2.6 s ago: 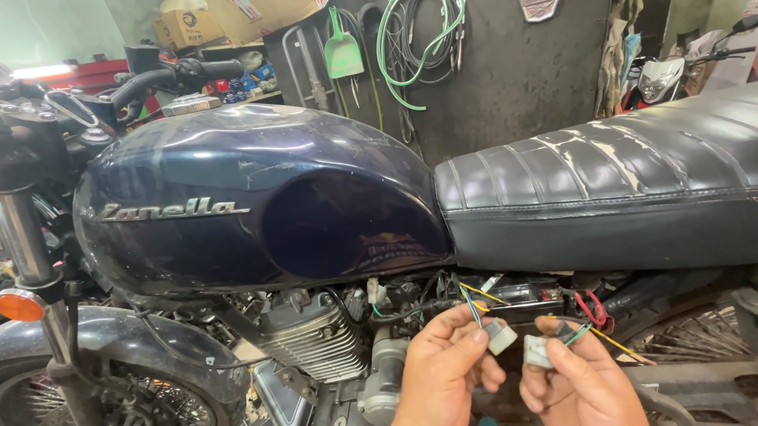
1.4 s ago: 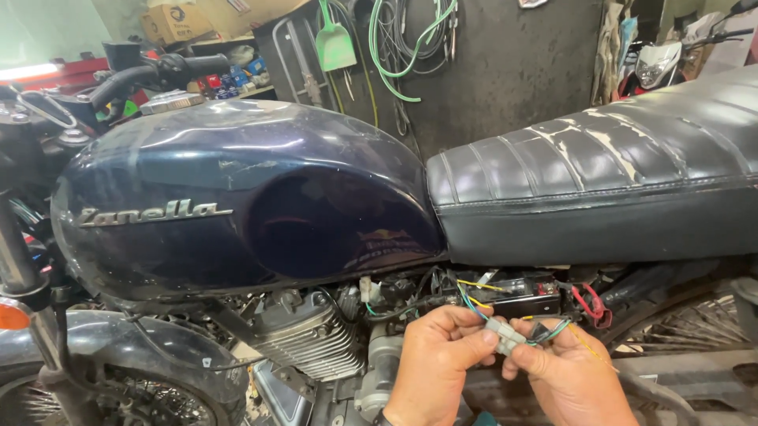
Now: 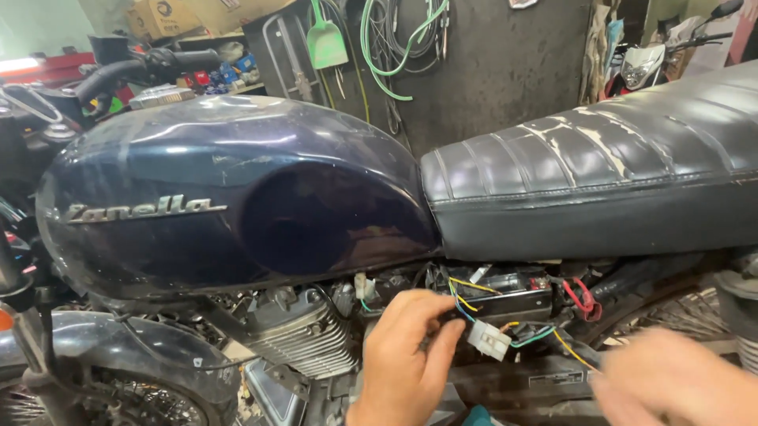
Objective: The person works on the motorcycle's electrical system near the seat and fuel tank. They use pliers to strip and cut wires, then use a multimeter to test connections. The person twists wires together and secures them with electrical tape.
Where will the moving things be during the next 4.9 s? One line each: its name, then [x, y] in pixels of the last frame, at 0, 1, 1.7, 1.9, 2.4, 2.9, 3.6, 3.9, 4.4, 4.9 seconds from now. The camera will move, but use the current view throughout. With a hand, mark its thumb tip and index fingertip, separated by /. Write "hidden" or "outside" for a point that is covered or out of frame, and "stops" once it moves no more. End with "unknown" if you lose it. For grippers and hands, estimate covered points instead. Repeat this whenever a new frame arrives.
white plastic connector on black sleeved harness: [497, 346] [492, 343] [491, 352] [490, 352] [484, 354] [472, 355] [468, 358] [464, 354] [459, 346] [458, 349]
left hand: [458, 321]/[454, 299] [424, 295]/[429, 302] [455, 296]/[459, 288] [463, 300]/[472, 291] [475, 296]/[477, 289] [479, 297]/[482, 285] [470, 297]/[478, 300] [437, 300]/[453, 299] [450, 290]/[454, 287] [429, 272]/[433, 276]
right hand: [618, 405]/[632, 402] [570, 304]/[559, 303] [574, 311]/[563, 314] [572, 313]/[559, 314] [531, 323]/[529, 309] [501, 308]/[516, 290] [495, 309]/[488, 298] [499, 308]/[492, 301] stops

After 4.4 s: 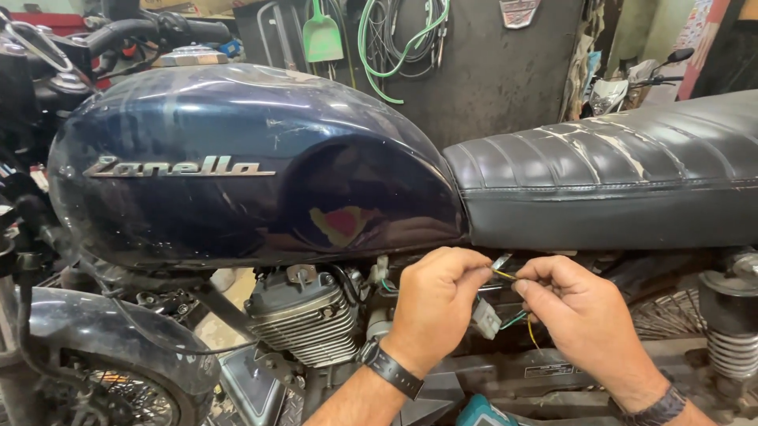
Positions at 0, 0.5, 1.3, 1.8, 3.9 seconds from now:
left hand: [488, 270]/[491, 267] [467, 253]/[471, 257] [503, 282]/[510, 272] [500, 279]/[502, 284] [480, 281]/[484, 281]

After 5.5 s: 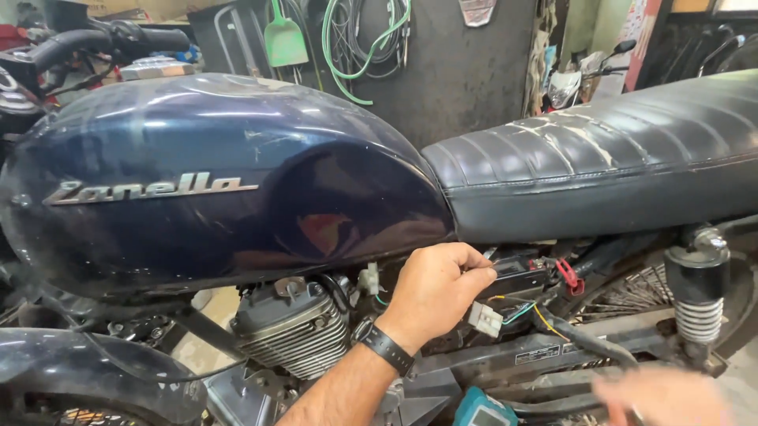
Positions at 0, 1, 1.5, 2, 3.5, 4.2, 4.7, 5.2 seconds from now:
orange-handled pliers: hidden [520, 281] [511, 280] [561, 267] [515, 302] [514, 310] [541, 316] [559, 293]
left hand: [488, 273]/[491, 281] [496, 278]/[495, 286] [506, 288]/[477, 293] [521, 282]/[462, 298] [486, 282]/[487, 282] [484, 283]/[486, 284] [488, 283]/[490, 283] [488, 285]/[492, 288]

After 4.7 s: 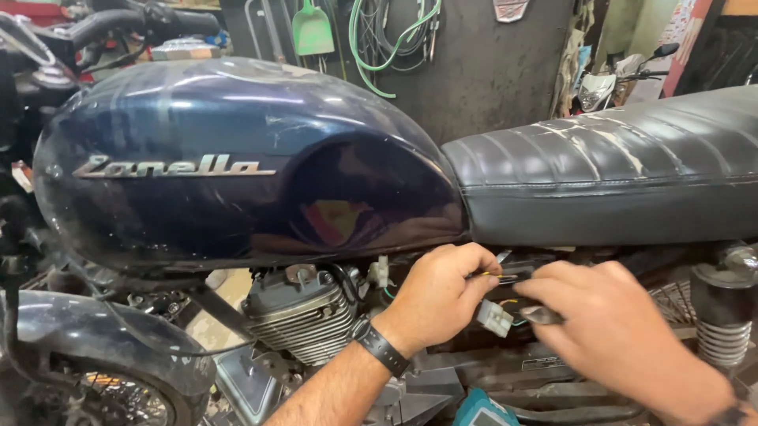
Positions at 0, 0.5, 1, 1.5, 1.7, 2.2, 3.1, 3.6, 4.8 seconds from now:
thin yellow wire: [490, 273] [489, 277] [513, 271] [508, 277] [508, 278] [503, 279] [495, 281] [493, 276] [507, 291]
orange-handled pliers: [542, 315] [563, 293] [545, 291] [543, 294] [544, 296] [540, 293] [524, 284] [544, 282] [536, 308]
left hand: [491, 277]/[493, 277] [491, 279]/[494, 282] [497, 278]/[510, 254] [504, 279]/[507, 281] [502, 280]/[503, 283] [499, 288]/[498, 297] [510, 310]/[512, 315] [510, 314]/[511, 298] [499, 285]/[493, 294]
right hand: [538, 314]/[521, 291] [536, 293]/[530, 290] [517, 285]/[517, 282] [516, 292]/[517, 286] [522, 292]/[517, 279] [527, 294]/[517, 293] [521, 292]/[524, 303] [526, 294]/[521, 293] [512, 306]/[515, 294]

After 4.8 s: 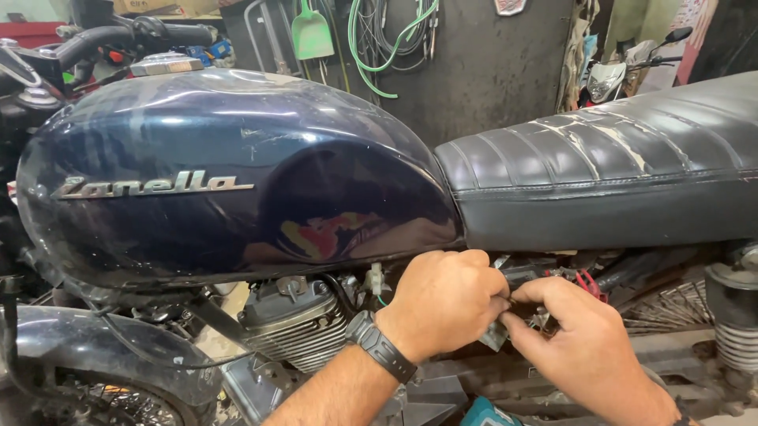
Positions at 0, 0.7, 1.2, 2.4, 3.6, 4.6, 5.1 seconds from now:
orange-handled pliers: [539, 318] [539, 281] [547, 319] [530, 314] [541, 302] [518, 325] [548, 289]
left hand: [498, 295]/[492, 304] [494, 286]/[484, 313] [499, 302]/[481, 307] [479, 294]/[488, 300] [497, 294]/[485, 303] [483, 283]/[486, 297] [500, 293]/[498, 309]
right hand: [513, 317]/[515, 304] [528, 295]/[520, 304] [524, 318]/[525, 300] [513, 307]/[510, 305] [527, 301]/[527, 304] [525, 307]/[521, 299] [532, 300]/[527, 300]

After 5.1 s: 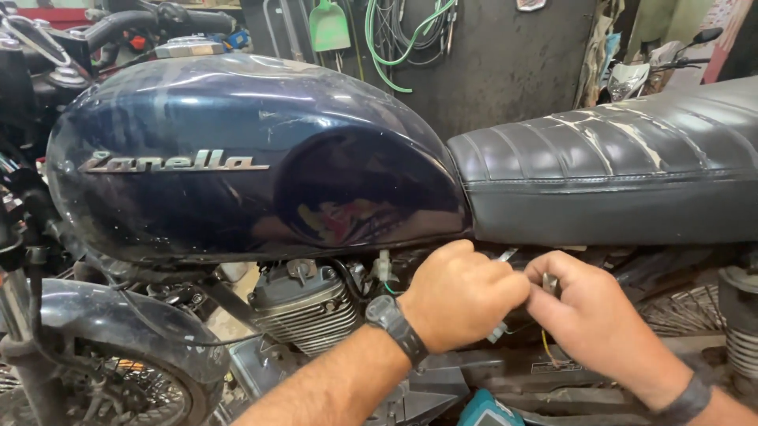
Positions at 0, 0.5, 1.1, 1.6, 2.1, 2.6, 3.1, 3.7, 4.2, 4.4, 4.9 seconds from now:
orange-handled pliers: [551, 283] [551, 296] [546, 288] [549, 283] [531, 316] [543, 293] [547, 300] [541, 289] [550, 304] [546, 300] [566, 304]
left hand: [502, 284]/[498, 299] [486, 283]/[489, 298] [505, 283]/[500, 301] [500, 276]/[498, 298] [482, 286]/[479, 294] [502, 277]/[498, 298] [493, 288]/[486, 303] [517, 273]/[501, 303] [504, 283]/[488, 299] [508, 281]/[490, 300] [481, 284]/[487, 299]
right hand: [535, 293]/[530, 293] [541, 296]/[536, 295] [531, 295]/[541, 301] [534, 297]/[529, 304] [534, 285]/[526, 298] [525, 301]/[540, 307] [527, 304]/[528, 306] [528, 298]/[549, 301] [525, 300]/[525, 305] [528, 302]/[544, 315] [546, 316]/[544, 302]

